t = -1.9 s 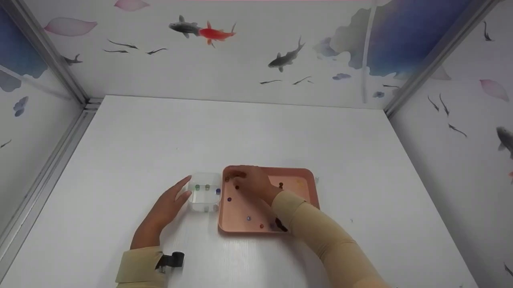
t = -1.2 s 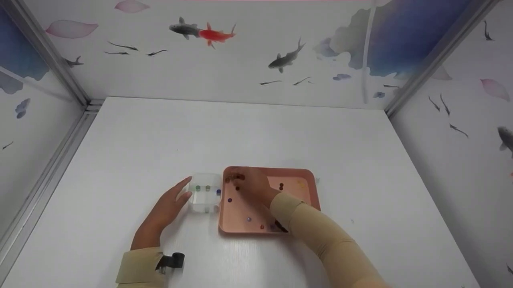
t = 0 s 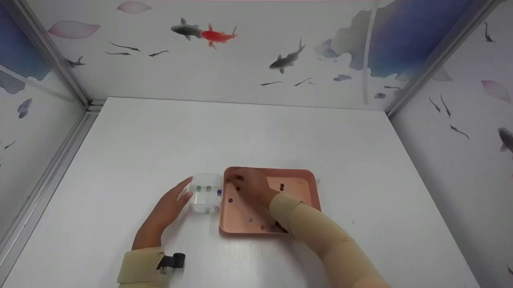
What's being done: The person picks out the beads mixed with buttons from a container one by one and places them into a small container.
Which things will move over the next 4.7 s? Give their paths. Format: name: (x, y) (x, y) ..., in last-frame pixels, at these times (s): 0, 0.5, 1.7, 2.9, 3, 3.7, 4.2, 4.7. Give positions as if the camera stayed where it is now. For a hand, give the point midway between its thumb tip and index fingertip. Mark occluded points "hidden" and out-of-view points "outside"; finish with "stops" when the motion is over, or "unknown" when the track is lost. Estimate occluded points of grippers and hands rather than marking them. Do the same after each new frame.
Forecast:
clear green glass bead: hidden (234, 177) (243, 161) (239, 158) (238, 158) (229, 162) (219, 167) (210, 171)
right hand: (231, 179) (237, 177) (247, 159) (245, 155) (244, 155) (235, 160) (225, 164) (215, 169)

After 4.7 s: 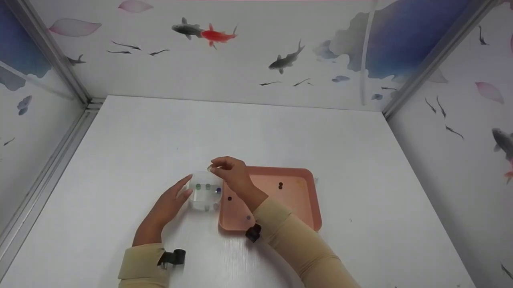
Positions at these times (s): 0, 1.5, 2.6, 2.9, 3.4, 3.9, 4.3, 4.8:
clear green glass bead: (210, 169) (201, 182) (197, 197) stops
right hand: (215, 167) (205, 181) (207, 180) (207, 177) (207, 174) (211, 169) (217, 166) (226, 164)

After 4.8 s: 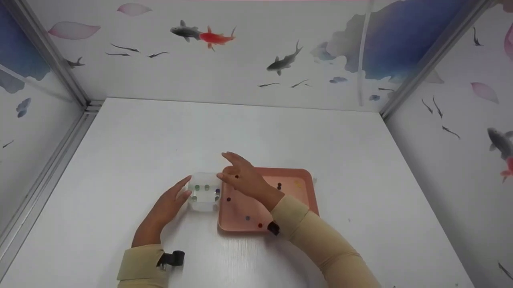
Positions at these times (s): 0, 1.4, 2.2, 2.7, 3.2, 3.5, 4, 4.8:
right hand: (225, 165) (237, 163) (236, 167) (233, 172) (232, 175) (232, 177) (235, 178) (232, 183)

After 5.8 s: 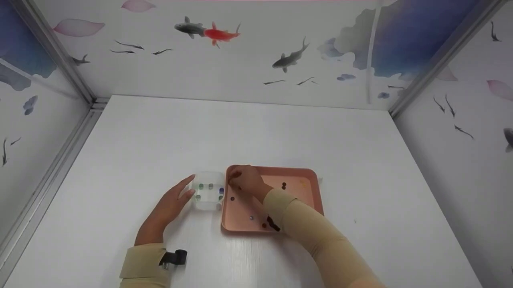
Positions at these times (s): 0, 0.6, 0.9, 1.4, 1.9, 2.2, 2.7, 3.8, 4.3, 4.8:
clear green glass bead: hidden (232, 180) (233, 177) (234, 173) (237, 168) (238, 166) (236, 166) (224, 169) (219, 171) (216, 172)
right hand: (234, 181) (236, 181) (238, 178) (239, 173) (239, 169) (241, 166) (239, 165) (228, 167) (222, 168) (218, 170)

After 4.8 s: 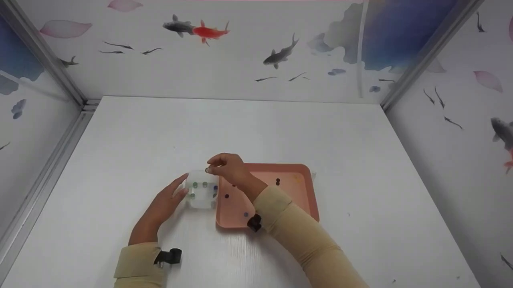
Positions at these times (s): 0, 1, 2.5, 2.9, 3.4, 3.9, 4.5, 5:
clear green glass bead: (208, 170) (200, 177) (200, 187) (196, 184) stops
right hand: (211, 168) (205, 175) (204, 184) (206, 181) (206, 177) (208, 174) (213, 169) (217, 164)

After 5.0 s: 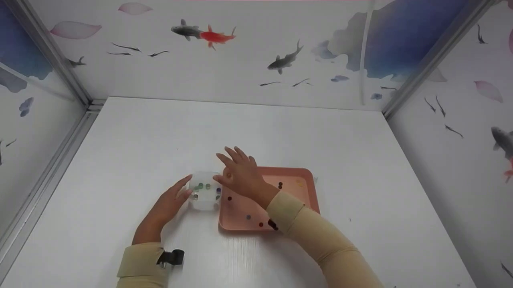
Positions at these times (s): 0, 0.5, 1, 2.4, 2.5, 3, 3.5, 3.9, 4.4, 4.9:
right hand: (220, 166) (230, 163) (238, 159) (244, 159) (244, 160) (239, 167) (237, 170) (233, 175) stops

